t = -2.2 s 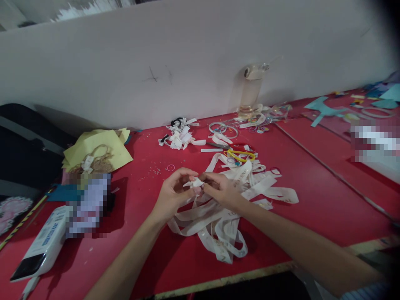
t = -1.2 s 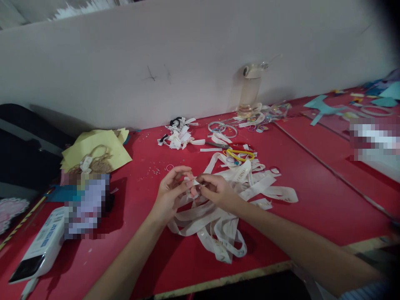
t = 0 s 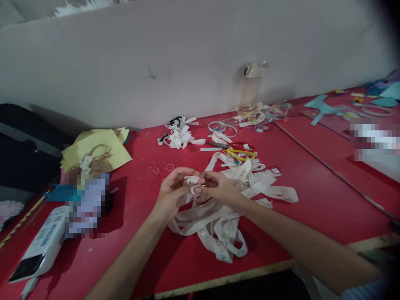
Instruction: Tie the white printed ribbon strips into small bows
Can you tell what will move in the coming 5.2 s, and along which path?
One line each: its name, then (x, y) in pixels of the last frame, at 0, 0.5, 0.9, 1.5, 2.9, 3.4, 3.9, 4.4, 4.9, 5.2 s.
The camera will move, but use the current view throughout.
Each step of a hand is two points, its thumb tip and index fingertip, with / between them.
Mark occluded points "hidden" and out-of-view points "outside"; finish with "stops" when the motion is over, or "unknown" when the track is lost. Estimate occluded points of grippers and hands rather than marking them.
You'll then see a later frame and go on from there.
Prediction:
white printed ribbon strip: (194, 185) (191, 195) (187, 194) (185, 191) (191, 189) (189, 186) (190, 184) (192, 183) (189, 186) (187, 185)
left hand: (195, 185)/(191, 174) (189, 193)/(187, 173) (186, 192)/(182, 167) (181, 186)/(176, 164) (188, 184)/(188, 167) (181, 182)/(174, 161) (179, 180)/(175, 161) (181, 181)/(178, 163) (179, 181)/(183, 163) (176, 178)/(184, 163)
right hand: (197, 193)/(198, 186) (197, 192)/(194, 190) (194, 191)/(193, 183) (196, 192)/(197, 188) (197, 196)/(191, 189) (199, 197)/(195, 197) (198, 191)/(195, 188) (201, 181)/(198, 172) (199, 188)/(192, 184) (195, 191)/(190, 189)

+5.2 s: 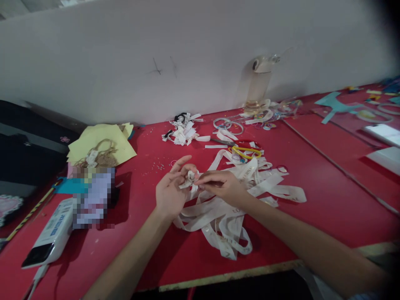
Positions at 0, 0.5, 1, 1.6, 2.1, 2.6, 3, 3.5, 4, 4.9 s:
left hand: (181, 174)/(189, 159) (189, 187)/(189, 158) (197, 186)/(193, 156) (198, 187)/(190, 153) (196, 190)/(192, 157) (195, 189)/(191, 161) (194, 192)/(189, 164) (197, 192)/(195, 169) (193, 190)/(191, 166) (200, 189)/(194, 170)
right hand: (200, 188)/(195, 185) (204, 183)/(200, 182) (199, 183)/(197, 182) (202, 182)/(203, 182) (203, 187)/(204, 185) (203, 188)/(204, 185) (202, 191)/(202, 188) (201, 190)/(201, 187) (200, 189)/(201, 188) (200, 185)/(201, 184)

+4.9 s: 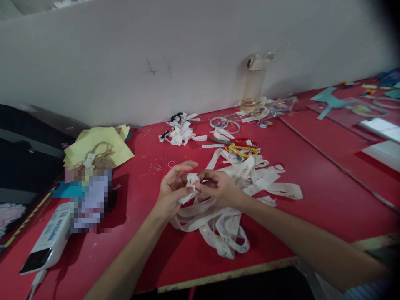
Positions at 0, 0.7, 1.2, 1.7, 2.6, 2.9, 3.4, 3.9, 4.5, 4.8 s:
left hand: (195, 189)/(189, 171) (194, 180)/(194, 168) (194, 182)/(192, 166) (196, 186)/(196, 170) (201, 187)/(196, 171) (201, 187)/(196, 171) (198, 187)/(194, 169) (201, 188)/(196, 172) (202, 187)/(195, 177) (201, 187)/(195, 178)
right hand: (196, 186)/(197, 185) (197, 186)/(195, 183) (198, 183)/(199, 177) (198, 187)/(197, 182) (197, 185)/(202, 186) (198, 188)/(200, 187) (196, 192)/(202, 190) (200, 188)/(204, 187) stops

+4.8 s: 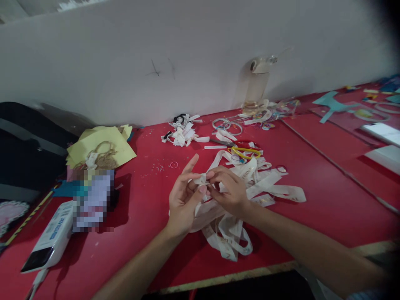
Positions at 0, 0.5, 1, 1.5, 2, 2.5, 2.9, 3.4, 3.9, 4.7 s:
left hand: (205, 189)/(200, 179) (204, 185)/(198, 171) (200, 185)/(193, 168) (198, 192)/(189, 170) (197, 189)/(190, 170) (195, 186)/(187, 168) (202, 189)/(197, 172) (194, 181)/(185, 167) (194, 182)/(186, 167) (196, 182)/(189, 166)
right hand: (207, 186)/(209, 187) (208, 184)/(205, 183) (207, 191)/(202, 192) (206, 189)/(207, 192) (204, 186)/(206, 184) (204, 187)/(202, 182) (207, 190)/(211, 190) (204, 187)/(200, 180) (202, 185)/(199, 180) (203, 191)/(205, 189)

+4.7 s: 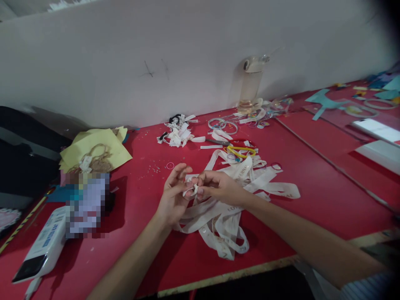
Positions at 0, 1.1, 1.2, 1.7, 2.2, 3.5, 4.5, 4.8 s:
white printed ribbon strip: (192, 186) (191, 186) (192, 183) (193, 180) (192, 181) (194, 182) (191, 177) (192, 178)
left hand: (191, 183)/(184, 167) (189, 182)/(183, 166) (192, 182)/(184, 168) (190, 181)/(183, 167) (191, 181)/(185, 167) (194, 182)/(192, 169) stops
right hand: (198, 191)/(201, 190) (199, 186)/(203, 183) (200, 183)/(206, 179) (201, 181)/(207, 179) (200, 180)/(207, 177) (203, 177)/(207, 176) (206, 176)/(204, 173) (202, 179)/(197, 175)

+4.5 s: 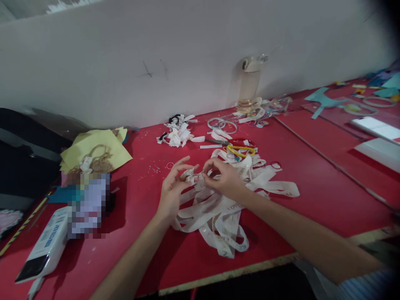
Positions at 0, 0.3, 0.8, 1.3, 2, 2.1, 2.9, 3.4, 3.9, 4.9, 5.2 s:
left hand: (193, 183)/(193, 169) (189, 186)/(192, 170) (188, 183)/(189, 168) (193, 184)/(193, 168) (187, 183)/(188, 166) (184, 181)/(184, 165) (193, 182)/(198, 175) (203, 197)/(209, 199) (205, 206)/(217, 199) (202, 196)/(210, 190) (207, 201)/(209, 197)
right hand: (206, 175)/(204, 172) (202, 179)/(196, 175) (203, 179)/(201, 181) (208, 172)/(200, 169) (202, 173)/(206, 180) (202, 174)/(208, 181) (203, 179)/(198, 177) (202, 179)/(195, 179) (205, 174)/(198, 172) (205, 175)/(198, 173) (207, 165)/(203, 166)

